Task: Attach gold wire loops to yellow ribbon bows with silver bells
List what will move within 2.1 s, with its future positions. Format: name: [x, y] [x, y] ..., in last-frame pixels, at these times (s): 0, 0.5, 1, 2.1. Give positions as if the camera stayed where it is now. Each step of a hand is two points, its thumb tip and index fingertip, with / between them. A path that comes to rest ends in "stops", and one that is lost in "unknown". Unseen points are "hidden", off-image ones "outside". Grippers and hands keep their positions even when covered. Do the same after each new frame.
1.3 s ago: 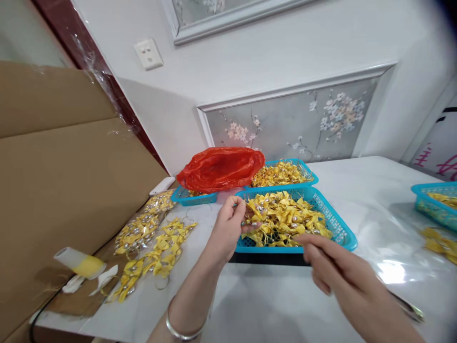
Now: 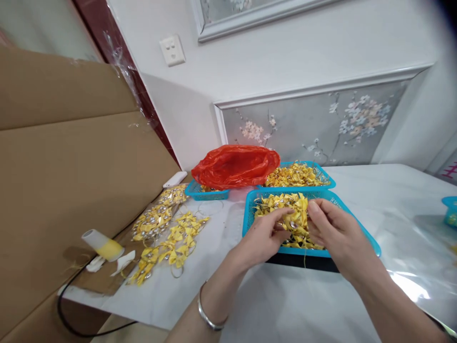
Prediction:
yellow ribbon bow with silver bell and gold loop: [301, 213] [309, 212] [314, 234] [251, 334]
left hand: [287, 232]/[296, 215] [282, 217]/[277, 226] [274, 214]/[272, 210] outside/[240, 339]
right hand: [305, 202]/[312, 222] [314, 203]/[315, 218] [311, 225]/[308, 239] [257, 335]/outside

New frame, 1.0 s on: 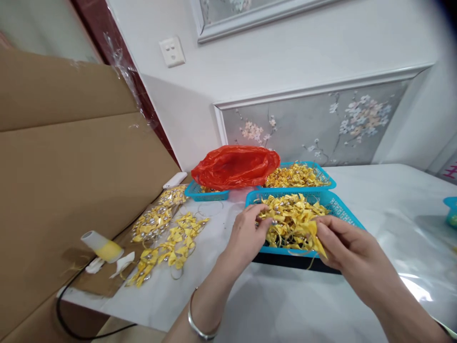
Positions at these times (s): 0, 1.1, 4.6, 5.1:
yellow ribbon bow with silver bell and gold loop: [315, 235] [250, 338] hidden outside
short gold wire strand: [312, 262] hidden hidden outside
left hand: [274, 215]/[272, 211] outside/[240, 342] unknown
right hand: [311, 227]/[308, 240] [257, 339]/outside unknown

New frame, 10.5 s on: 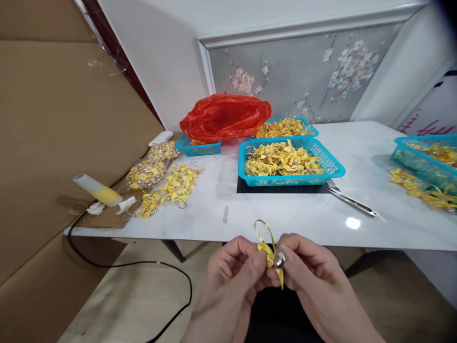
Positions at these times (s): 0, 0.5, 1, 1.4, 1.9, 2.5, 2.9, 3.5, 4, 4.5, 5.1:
yellow ribbon bow with silver bell and gold loop: [273, 258] [276, 262] [270, 266] [272, 263] [276, 266] [274, 271] [271, 274] [280, 276] [282, 280] [275, 283] [266, 279]
left hand: [271, 250]/[265, 270] [264, 258]/[257, 244] [268, 249]/[267, 271] [253, 244]/[256, 244] [264, 260]/[273, 269] [279, 287]/[277, 256] [277, 282]/[272, 271] [257, 273]/[272, 266] [266, 273]/[275, 269] [250, 277]/[266, 277] [248, 293]/[240, 273]
right hand: [279, 250]/[278, 273] [282, 248]/[286, 275] [276, 257]/[279, 280] [277, 255]/[281, 277] [278, 256]/[282, 275] [283, 264]/[290, 286] [283, 271]/[291, 294] [276, 275]/[296, 293] [280, 262]/[288, 284] [279, 266]/[286, 287] [270, 265]/[284, 289]

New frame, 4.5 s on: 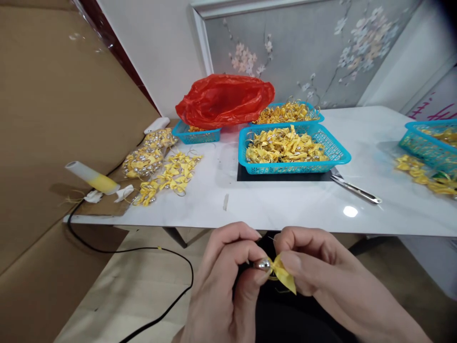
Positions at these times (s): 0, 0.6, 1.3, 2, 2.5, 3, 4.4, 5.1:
yellow ribbon bow with silver bell and gold loop: [276, 269] [266, 264] [265, 265] [265, 258] [265, 262] [257, 247] [263, 261] [263, 264]
short gold wire strand: hidden hidden hidden hidden hidden [275, 255] [276, 278] [277, 280]
left hand: [250, 263]/[266, 263] [248, 279]/[239, 260] [265, 276]/[276, 259] [266, 263]/[262, 263] [256, 271]/[242, 233] [249, 252]/[254, 248] [266, 271]/[272, 259] [261, 271]/[263, 259]
right hand: [281, 252]/[286, 272] [271, 251]/[285, 274] [269, 256]/[286, 278] [276, 252]/[278, 276] [273, 251]/[289, 277] [276, 250]/[277, 259] [267, 251]/[268, 280] [261, 257]/[271, 288]

